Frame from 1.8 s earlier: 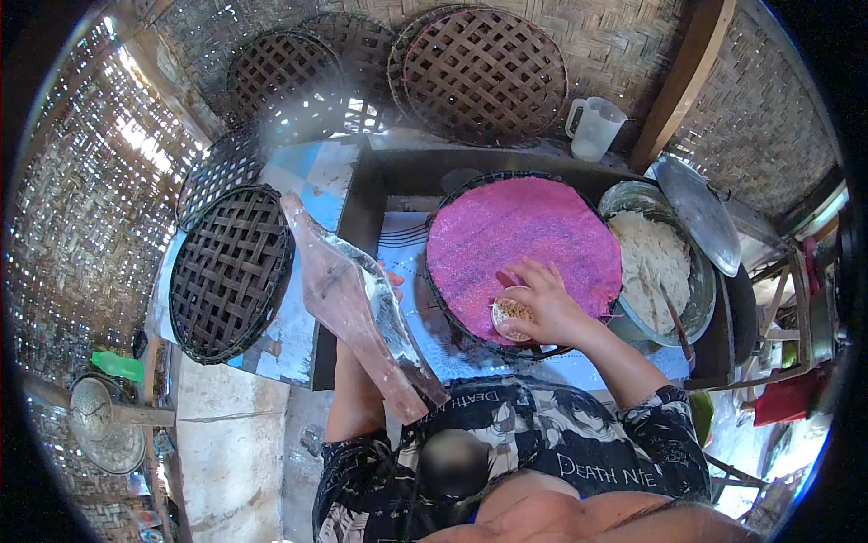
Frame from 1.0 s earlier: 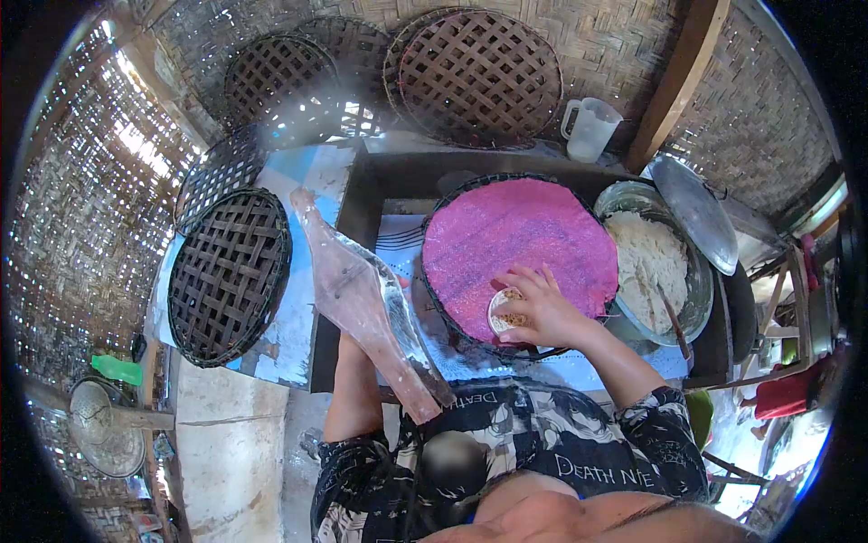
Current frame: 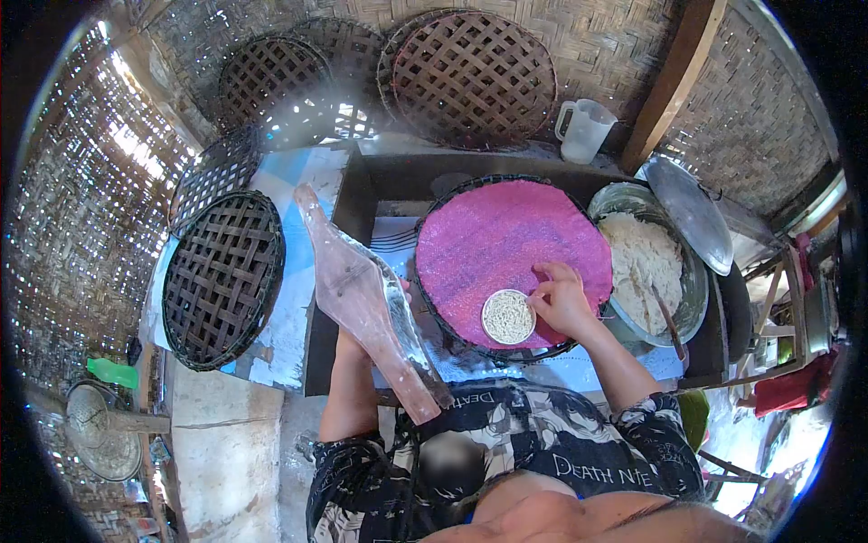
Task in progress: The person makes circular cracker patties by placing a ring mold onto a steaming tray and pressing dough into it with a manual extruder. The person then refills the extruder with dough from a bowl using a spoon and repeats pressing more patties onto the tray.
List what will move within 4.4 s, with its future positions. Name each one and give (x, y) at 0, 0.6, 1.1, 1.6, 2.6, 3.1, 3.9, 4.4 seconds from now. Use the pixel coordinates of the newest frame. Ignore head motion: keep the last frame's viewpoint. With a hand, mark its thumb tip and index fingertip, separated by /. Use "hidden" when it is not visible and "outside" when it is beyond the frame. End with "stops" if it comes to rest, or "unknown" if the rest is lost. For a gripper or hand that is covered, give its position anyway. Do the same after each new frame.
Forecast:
white ring mold: (509, 316) (508, 313) (488, 281) (469, 283) stops
wooden extruder plunger: (354, 293) (354, 295) (354, 290) (393, 274) (498, 253) (493, 239) (496, 262) (397, 254)
metal extruder barrel with handles: (396, 303) (396, 303) (395, 298) (382, 307) (474, 273) (478, 259) (480, 276) (394, 280)
left hand: (373, 268)/(393, 279) (366, 271)/(387, 278) (367, 264)/(391, 276) (402, 279)/(388, 257) (366, 187)/(407, 169) (373, 176)/(408, 165) (377, 193)/(414, 183) (404, 251)/(399, 234)
right hand: (533, 302)/(538, 300) (535, 298)/(541, 298) (516, 266)/(522, 266) (484, 273)/(488, 259) (533, 251)/(526, 298) (530, 242)/(543, 278) (537, 272)/(546, 298) (483, 282)/(478, 239)

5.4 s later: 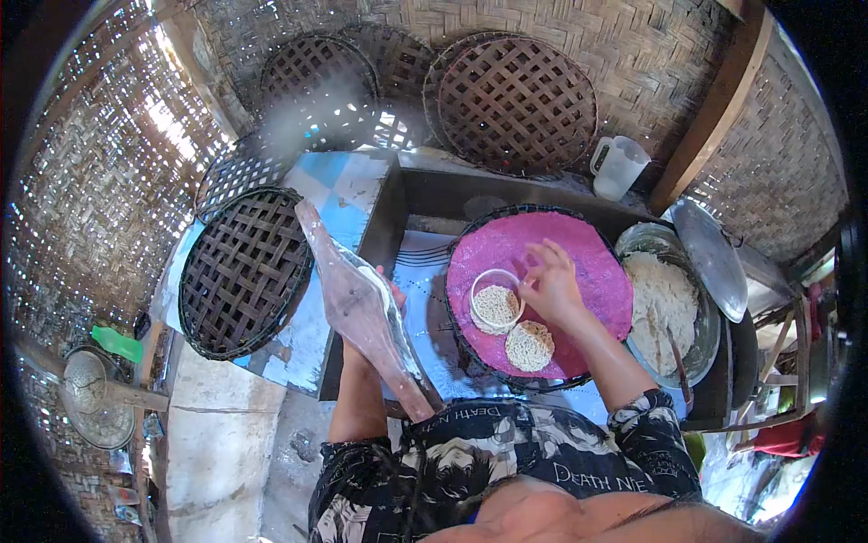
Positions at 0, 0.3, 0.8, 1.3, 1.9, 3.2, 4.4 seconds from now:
white ring mold: (498, 299) (490, 254) (489, 265) stops
wooden extruder plunger: (357, 301) (363, 302) (448, 271) (694, 365) (702, 301) (479, 354) (464, 396)
metal extruder barrel with handles: (388, 307) (392, 306) (427, 281) (607, 335) (633, 256) (354, 302) (453, 322)
wooden-handled spoon: (674, 353) (674, 353) (674, 353) (676, 359) (678, 363) (690, 356) (622, 301)
left hand: (373, 288)/(380, 272) (374, 290)/(384, 269) (454, 279)/(442, 256) (584, 337)/(585, 321) (656, 275)/(658, 257) (416, 305)/(398, 279) (479, 304)/(496, 285)
right hand: (524, 288)/(529, 287) (516, 248)/(520, 246) (491, 244)/(497, 207) (687, 358)/(700, 340) (677, 340)/(690, 329) (690, 361)/(688, 355) (654, 341)/(651, 325)

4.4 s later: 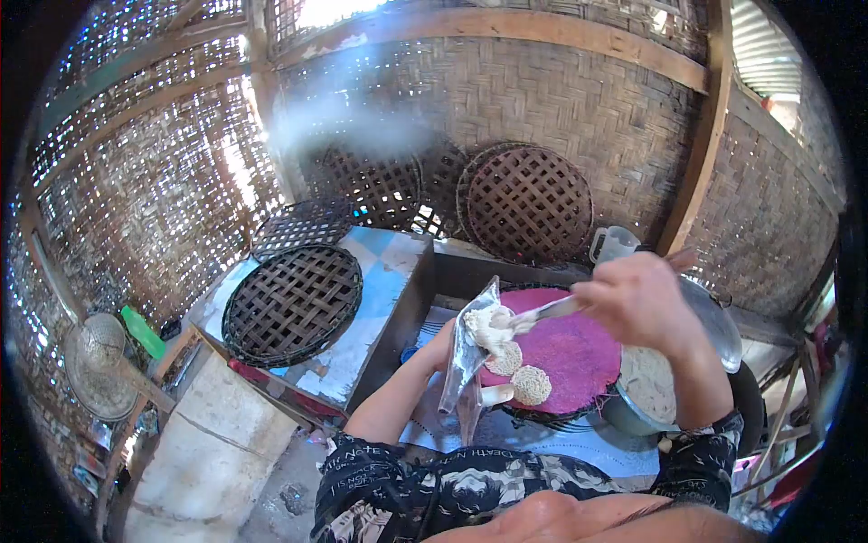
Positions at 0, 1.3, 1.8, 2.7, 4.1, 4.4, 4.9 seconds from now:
wooden extruder plunger: (475, 400) (486, 381) (462, 374) (467, 369) (538, 340) (540, 351) (520, 333)
metal extruder barrel with handles: (471, 339) (478, 334) (453, 323) (456, 319) (520, 278) (525, 284) (458, 260)
wooden-handled spoon: (583, 301) (563, 288) (571, 272) (565, 276) (583, 299) (593, 281) (695, 367)
left hand: (490, 325)/(503, 315) (484, 335)/(483, 326) (465, 299)/(475, 292) (470, 326)/(472, 311) (504, 252)/(526, 253) (524, 259)/(534, 261) (489, 277)/(488, 263)
right hand: (599, 308)/(594, 296) (542, 307)/(547, 302) (580, 283)/(582, 267) (552, 289)/(546, 273) (587, 305)/(597, 290) (602, 288)/(610, 283) (681, 354)/(693, 339)

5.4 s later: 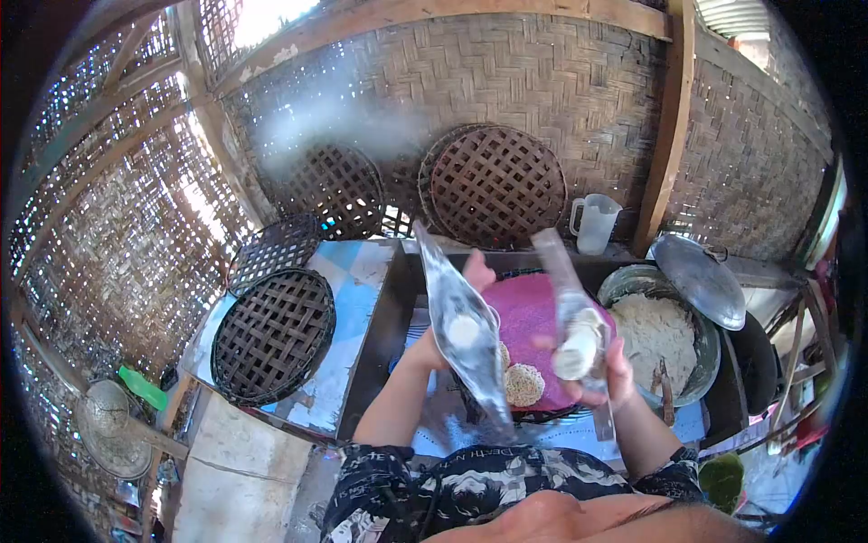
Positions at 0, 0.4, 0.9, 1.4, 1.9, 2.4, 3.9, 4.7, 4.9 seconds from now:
wooden extruder plunger: (580, 329) (533, 318) (495, 308) (530, 282) (518, 264) (543, 267) (528, 265) (497, 277) (490, 273)
metal extruder barrel with handles: (464, 330) (473, 332) (465, 322) (465, 294) (488, 297) (500, 293) (504, 314) (479, 307) (476, 298)
left hand: (491, 321)/(477, 265) (494, 347)/(489, 302) (490, 343)/(481, 303) (402, 250)/(440, 201) (442, 229)/(449, 204) (466, 248)/(474, 250) (446, 260)/(453, 185) (400, 246)/(426, 232) (395, 238)/(419, 226)
right hand: (621, 338)/(553, 329) (521, 357)/(535, 277) (494, 368)/(499, 296) (564, 287)/(510, 323) (552, 267)/(523, 320) (568, 281)/(535, 298) (570, 269)/(527, 324) (524, 283)/(518, 319) (514, 281)/(511, 307)

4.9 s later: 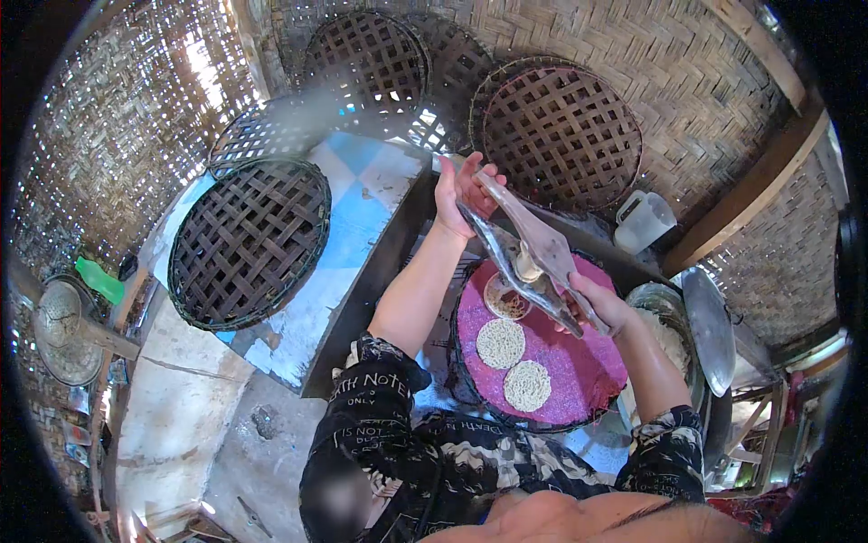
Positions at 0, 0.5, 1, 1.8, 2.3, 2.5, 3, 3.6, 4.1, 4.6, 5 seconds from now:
white ring mold: (507, 296) (507, 296) (507, 296) (509, 295) (547, 306) (561, 309) (562, 298) (551, 325) (546, 326) (551, 332) (551, 332)
wooden extruder plunger: (547, 251) (556, 272) (549, 273) (375, 296) (342, 311) (351, 309) (359, 319) (360, 318) (362, 320) (531, 299) (605, 326)
metal extruder barrel with handles: (518, 274) (533, 289) (529, 288) (396, 328) (378, 334) (390, 333) (398, 342) (397, 336) (399, 338) (490, 311) (570, 328)
left hand: (438, 159)/(477, 155) (462, 181)/(492, 191) (461, 180)/(488, 191) (388, 291)/(391, 280) (355, 299)/(366, 294) (367, 295)/(381, 293) (369, 314)/(378, 295) (368, 310)/(379, 291) (373, 314)/(380, 294) (506, 321)/(496, 293) (517, 185)/(574, 197)
right hand: (572, 275)/(550, 296) (581, 297)/(562, 297) (572, 301)/(566, 307) (531, 284)/(540, 288) (572, 300)/(575, 300) (586, 308)/(589, 310) (586, 296)/(590, 298) (576, 320)/(580, 323) (572, 325)/(577, 327) (564, 348)/(523, 360) (622, 336)/(585, 367)

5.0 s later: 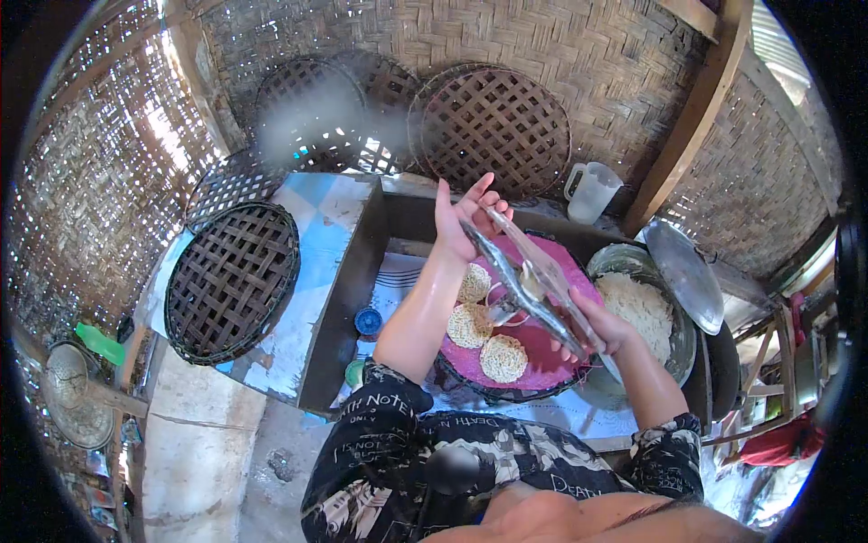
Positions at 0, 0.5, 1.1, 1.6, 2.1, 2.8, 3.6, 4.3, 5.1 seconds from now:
wooden extruder plunger: (552, 281) (532, 272) (541, 273) (532, 273) (551, 260) (633, 277) (691, 375) (637, 375) (639, 369)
metal extruder barrel with handles: (519, 291) (514, 288) (528, 289) (519, 286) (536, 275) (604, 233) (592, 343) (606, 343) (626, 351)
wooden-handled spoon: hidden hidden hidden hidden hidden hidden hidden (678, 374) (680, 335)
left hand: (443, 180)/(493, 177) (437, 197)/(474, 193) (452, 203)/(483, 205) (442, 198)/(474, 204) (440, 189)/(506, 187) (597, 290)/(594, 281) (619, 367)/(636, 327) (627, 354)/(612, 325) (641, 366)/(615, 345)
right hand: (573, 287)/(548, 325) (558, 287)/(554, 324) (568, 287)/(577, 317) (554, 291)/(564, 315) (582, 285)/(572, 296) (627, 270)/(655, 222) (721, 406)/(734, 406) (674, 381)/(672, 370) (644, 353)/(644, 352)

